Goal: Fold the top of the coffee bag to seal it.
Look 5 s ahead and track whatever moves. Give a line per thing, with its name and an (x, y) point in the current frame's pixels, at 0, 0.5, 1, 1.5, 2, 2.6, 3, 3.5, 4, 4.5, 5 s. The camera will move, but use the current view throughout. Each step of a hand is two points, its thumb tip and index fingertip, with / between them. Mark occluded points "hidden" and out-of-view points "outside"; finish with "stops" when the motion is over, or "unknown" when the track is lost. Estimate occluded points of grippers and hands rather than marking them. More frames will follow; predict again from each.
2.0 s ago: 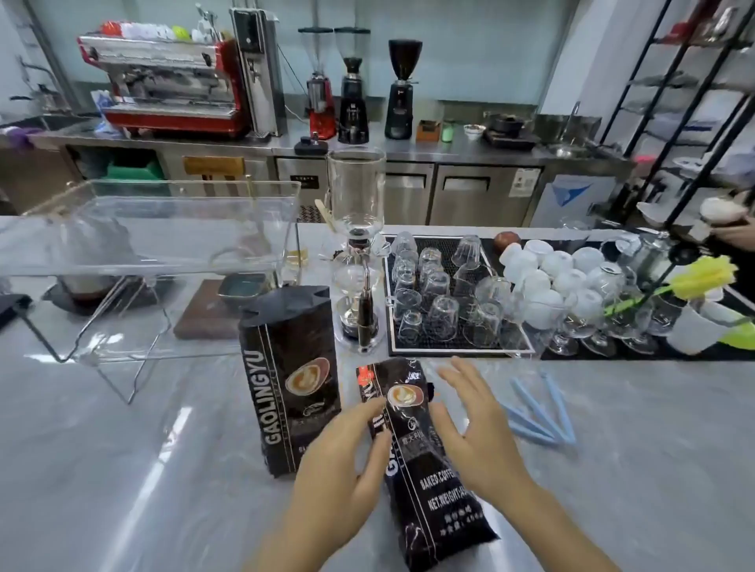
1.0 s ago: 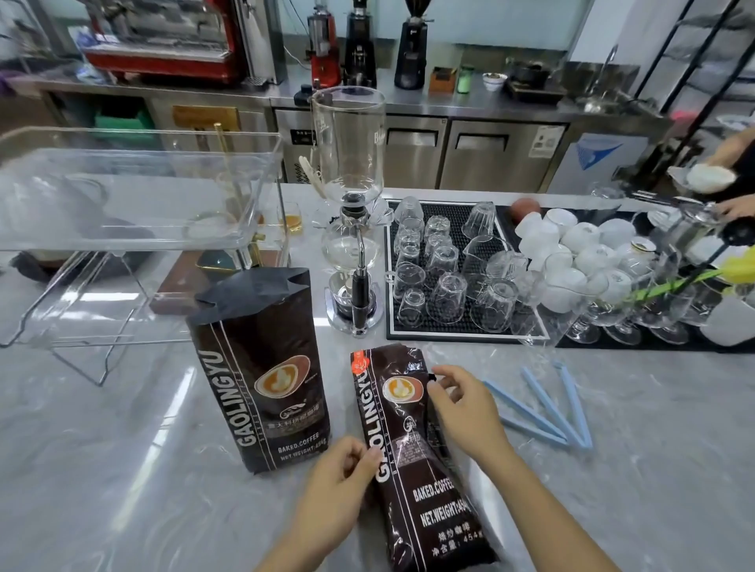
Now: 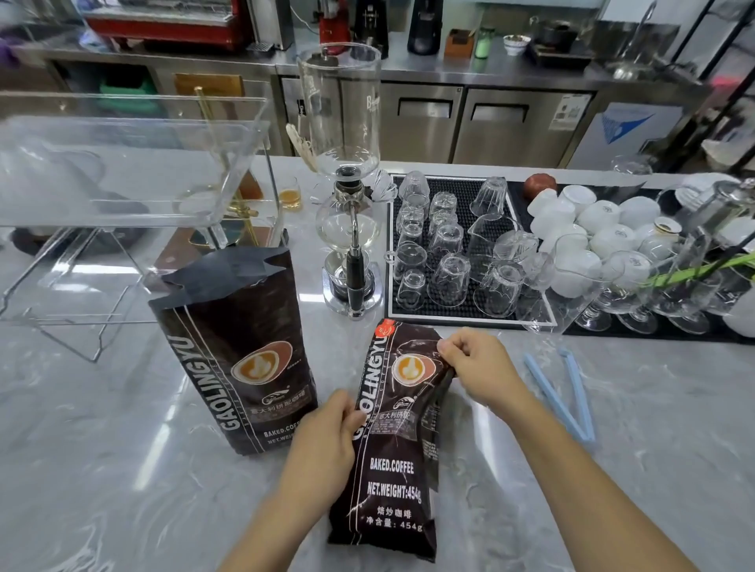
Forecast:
dark brown coffee bag with orange sticker: (395, 436) (407, 406) (423, 374) (423, 363) (420, 370) (430, 391) (427, 405) (423, 394) (443, 407) (435, 410) (442, 434)
left hand: (359, 407)/(350, 424) (360, 402)/(364, 421) (427, 454)/(381, 379) (439, 434)/(410, 371) (430, 419)/(404, 379) (444, 412)/(420, 383) (442, 431)/(410, 383) (400, 421)/(398, 396) (398, 402)/(400, 385) (403, 393)/(400, 369) (399, 393)/(407, 385)
right hand: (440, 342)/(445, 361) (449, 316)/(454, 332) (470, 341)/(462, 325) (421, 455)/(439, 365) (439, 418)/(444, 385) (450, 410)/(431, 379) (448, 426)/(449, 366) (461, 434)/(463, 395) (471, 412)/(480, 369) (458, 401)/(460, 386) (465, 397)/(466, 400)

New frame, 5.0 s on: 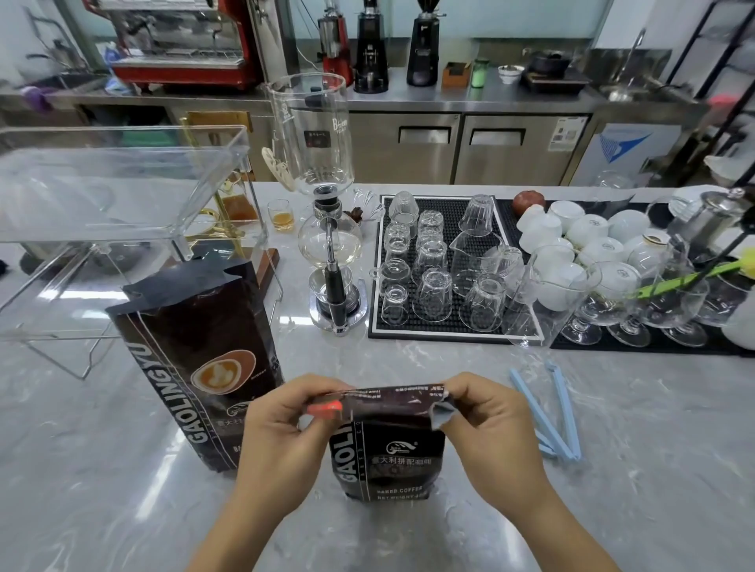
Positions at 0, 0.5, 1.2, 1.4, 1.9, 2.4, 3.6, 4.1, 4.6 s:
left hand: (352, 399)/(361, 391) (361, 388)/(365, 376) (324, 380)/(359, 366) (339, 376)/(358, 364) (363, 392)/(357, 386) (385, 401)/(382, 391) (371, 390)/(361, 390) (346, 387)/(355, 386) (369, 406)/(364, 392)
right hand: (420, 404)/(421, 406) (407, 393)/(414, 381) (426, 386)/(414, 363) (438, 385)/(411, 371) (426, 378)/(411, 383) (390, 404)/(391, 393) (409, 391)/(410, 392) (426, 378)/(410, 386) (437, 388)/(410, 386)

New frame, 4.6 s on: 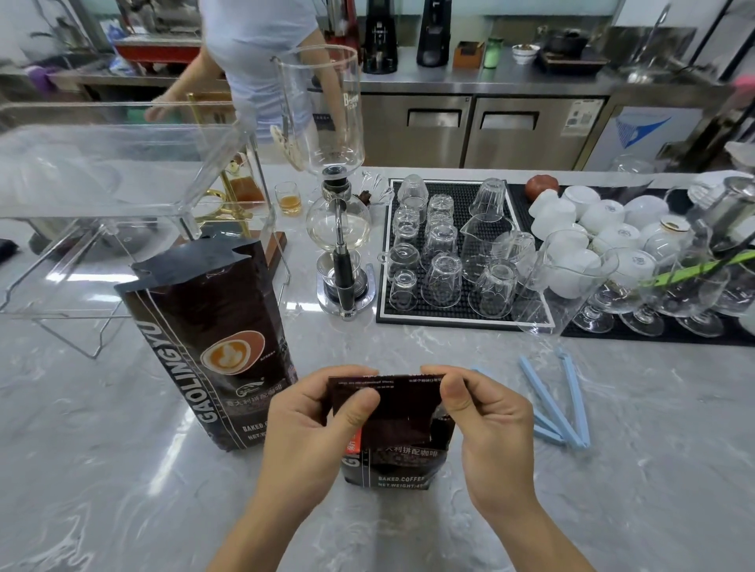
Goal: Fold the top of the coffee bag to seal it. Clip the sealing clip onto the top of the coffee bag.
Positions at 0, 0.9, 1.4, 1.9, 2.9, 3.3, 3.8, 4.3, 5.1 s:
light blue sealing clip: (562, 400) (562, 400) (562, 400) (562, 400) (562, 400) (562, 400) (567, 395) (568, 395) (540, 359)
left hand: (380, 389)/(375, 375) (391, 403)/(382, 385) (376, 401)/(380, 395) (376, 403)/(382, 380) (406, 404)/(392, 391) stops
right hand: (451, 372)/(422, 370) (402, 401)/(408, 398) (401, 402)/(408, 403) (404, 399)/(414, 405) (446, 407)/(447, 371) (549, 397)/(553, 384) (544, 412)/(559, 410) (553, 412)/(562, 422) (538, 393)/(546, 395)

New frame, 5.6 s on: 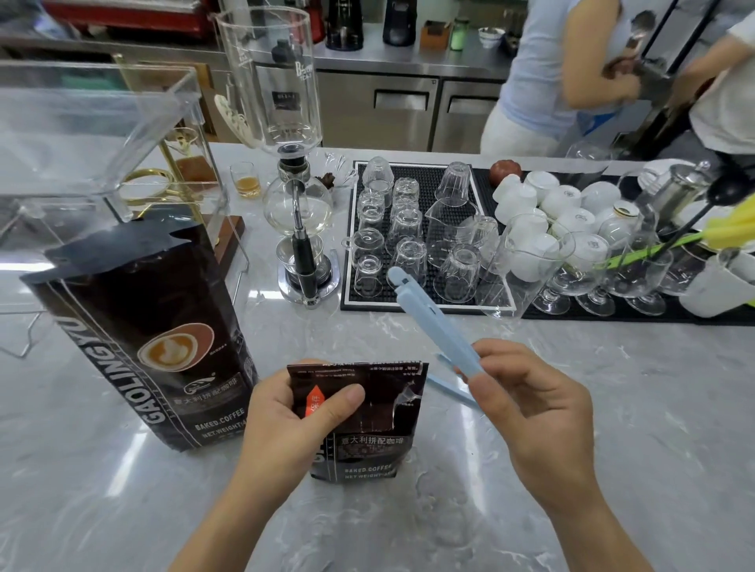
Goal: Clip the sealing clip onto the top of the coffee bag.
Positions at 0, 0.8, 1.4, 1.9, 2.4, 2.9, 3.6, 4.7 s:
dark brown coffee bag with orange sticker: (361, 422) (361, 424) (360, 425) (362, 429) (361, 431) (361, 431) (362, 433) (345, 433)
light blue sealing clip: (442, 330) (397, 358) (382, 373) (361, 382) (345, 385) (342, 383) (338, 388) (260, 401)
left hand: (362, 397)/(354, 382) (359, 395)/(354, 379) (359, 395)/(358, 372) (365, 391)/(363, 375) (365, 394)/(368, 374) (365, 397)/(366, 375) (363, 403)/(364, 378) (300, 375)/(321, 370)
right hand: (471, 381)/(471, 377) (431, 392)/(434, 369) (417, 389)/(431, 366) (396, 384)/(420, 339) (381, 392)/(401, 345) (375, 388)/(396, 348) (374, 386)/(402, 357) (375, 398)/(405, 368)

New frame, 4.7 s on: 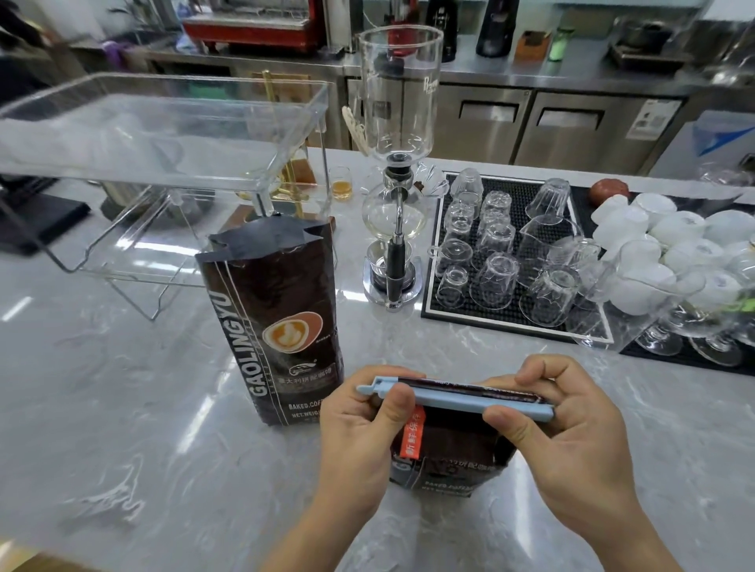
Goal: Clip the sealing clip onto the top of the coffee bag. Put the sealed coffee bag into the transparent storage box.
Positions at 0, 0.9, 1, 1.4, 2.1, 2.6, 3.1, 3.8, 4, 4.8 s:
dark brown coffee bag with orange sticker: (452, 441) (452, 443) (448, 444) (446, 438) (438, 433) (370, 432) (178, 393) (95, 309) (94, 280) (127, 207)
light blue sealing clip: (458, 397) (453, 396) (451, 395) (443, 392) (438, 382) (365, 364) (160, 310) (81, 199) (85, 182) (97, 124)
left hand: (414, 376)/(422, 374) (417, 386)/(420, 366) (423, 414)/(414, 356) (428, 492)/(426, 412) (410, 492)/(413, 417) (314, 505)/(317, 405) (130, 480)/(120, 379) (20, 311)/(43, 289) (42, 276)/(40, 266) (114, 270)/(83, 186)
right hand: (493, 412)/(517, 387) (475, 409)/(504, 369) (469, 423)/(495, 371) (454, 492)/(470, 426) (450, 486)/(464, 427) (359, 507)/(385, 432) (117, 489)/(178, 384) (72, 311)/(111, 270) (36, 291)/(104, 239) (109, 275)/(130, 177)

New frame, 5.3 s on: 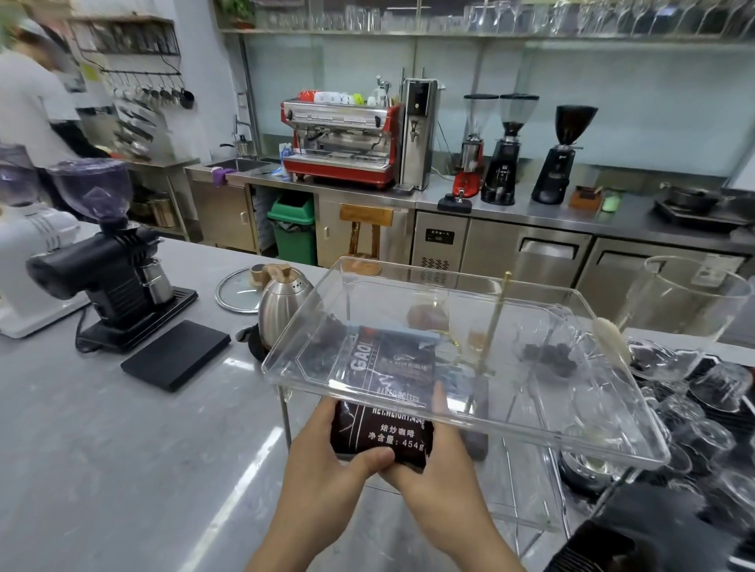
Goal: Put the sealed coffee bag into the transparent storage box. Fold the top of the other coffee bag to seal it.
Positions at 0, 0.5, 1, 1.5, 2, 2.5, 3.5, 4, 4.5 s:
dark brown coffee bag with orange sticker: (386, 395) (382, 397) (379, 390) (380, 411) stops
dark brown coffee bag with wide-cut top: (643, 537) (643, 537) (643, 537) (643, 537) (643, 537) (643, 537) outside outside outside
left hand: (389, 460)/(373, 411) (384, 451)/(376, 402) (375, 458)/(376, 414) (385, 521)/(387, 485) outside outside outside outside outside
right hand: (369, 461)/(427, 368) (374, 453)/(421, 374) (386, 461)/(399, 392) (397, 533)/(407, 452) outside outside outside outside outside

